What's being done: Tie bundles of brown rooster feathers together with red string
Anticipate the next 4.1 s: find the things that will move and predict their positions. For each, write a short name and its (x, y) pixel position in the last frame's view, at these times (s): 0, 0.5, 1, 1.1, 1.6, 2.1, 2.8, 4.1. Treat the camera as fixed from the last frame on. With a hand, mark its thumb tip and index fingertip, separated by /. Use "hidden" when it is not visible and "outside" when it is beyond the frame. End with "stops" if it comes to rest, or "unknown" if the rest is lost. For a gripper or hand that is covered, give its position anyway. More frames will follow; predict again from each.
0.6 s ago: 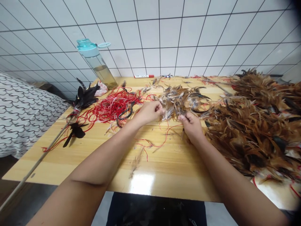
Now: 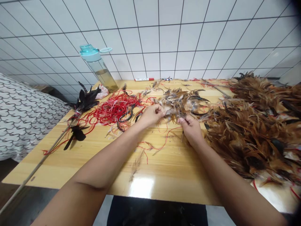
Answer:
small bundle of brown feathers: (178, 114) (178, 114) (178, 115) (178, 115) (184, 110) (181, 111) (179, 114) (174, 117)
left hand: (166, 114)/(162, 114) (174, 117)/(169, 117) (176, 121)/(170, 120) (175, 121)/(170, 120) (176, 126)/(170, 126) (170, 117)/(170, 119) (176, 120)/(174, 119) (180, 122)/(175, 119)
right hand: (180, 118)/(179, 123) (179, 119)/(178, 123) (176, 121)/(178, 126) (175, 121)/(178, 126) (183, 116)/(181, 119) (182, 117)/(181, 120) (177, 120)/(179, 125) (174, 123)/(172, 128)

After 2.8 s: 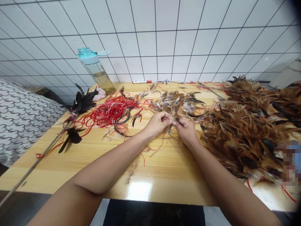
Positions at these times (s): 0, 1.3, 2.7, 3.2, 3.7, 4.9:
right hand: (173, 122)/(176, 127) (171, 125)/(169, 130) (177, 121)/(175, 126) (173, 123)/(174, 127) (172, 123)/(173, 127) (170, 124)/(169, 127)

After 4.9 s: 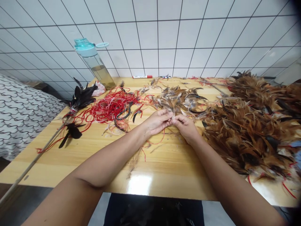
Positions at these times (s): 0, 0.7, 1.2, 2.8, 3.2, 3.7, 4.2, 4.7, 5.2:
left hand: (175, 114)/(171, 116) (175, 114)/(171, 115) (177, 120)/(175, 116) (169, 113)/(165, 113) (176, 116)/(172, 116) (175, 115)/(173, 114) (179, 118)/(173, 118) (178, 118)/(174, 118) (179, 119)/(176, 115)
right hand: (171, 121)/(170, 123) (174, 117)/(172, 119) (173, 121)/(174, 125) (179, 114)/(178, 119) (176, 117)/(175, 121) (174, 118)/(173, 122) (173, 118)/(176, 125) (172, 120)/(171, 125) (173, 120)/(172, 124)

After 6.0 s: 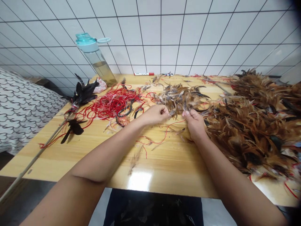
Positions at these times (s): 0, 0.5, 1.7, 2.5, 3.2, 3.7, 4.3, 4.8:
small bundle of brown feathers: (182, 107) (181, 109) (178, 109) (175, 110) (174, 113) (172, 115) (184, 107) (185, 106)
left hand: (167, 116)/(167, 117) (172, 116)/(170, 114) (178, 117)/(174, 114) (180, 118)/(175, 120) (177, 104)/(177, 103) (187, 107)/(186, 108) (178, 105)/(174, 105) (160, 102)/(165, 94)
right hand: (185, 112)/(182, 117) (183, 114)/(179, 118) (176, 117)/(176, 122) (175, 119)/(173, 125) (173, 120)/(172, 128) (175, 122)/(175, 128) (186, 112)/(182, 116) unknown

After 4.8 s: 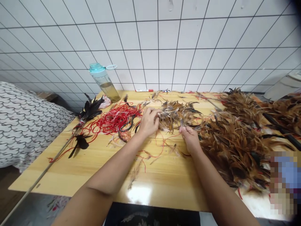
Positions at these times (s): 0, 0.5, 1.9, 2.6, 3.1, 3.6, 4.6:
small bundle of brown feathers: (179, 123) (180, 122) (175, 125) (178, 123) (174, 126) (171, 125) (170, 124)
left hand: (157, 119)/(162, 113) (164, 129)/(165, 129) (173, 132)/(172, 132) (173, 129)/(173, 130) (177, 133)/(173, 134) (172, 126)/(169, 128) (174, 129)/(171, 128)

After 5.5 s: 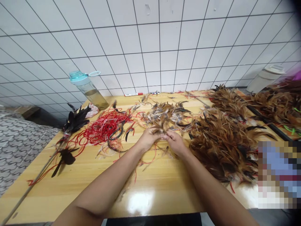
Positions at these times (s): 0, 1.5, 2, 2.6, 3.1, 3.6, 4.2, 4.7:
small bundle of brown feathers: (162, 127) (160, 130) (156, 134) (155, 131) (149, 139) (149, 139) (147, 140) (146, 144)
single brown feather: hidden hidden hidden hidden hidden hidden (180, 128) (164, 127)
left hand: (167, 135)/(163, 136) (164, 138)/(163, 135) (173, 121)/(175, 122) (179, 115)/(180, 115) (171, 125)/(173, 127) (166, 124)/(168, 125) (175, 129)/(176, 130) (164, 124)/(165, 125)
right hand: (163, 136)/(163, 141) (162, 137)/(163, 143) (160, 141)/(162, 147) (159, 140)/(162, 147) (155, 146)/(158, 153) (154, 147)/(157, 154) (154, 147)/(157, 154) (151, 151)/(158, 157)

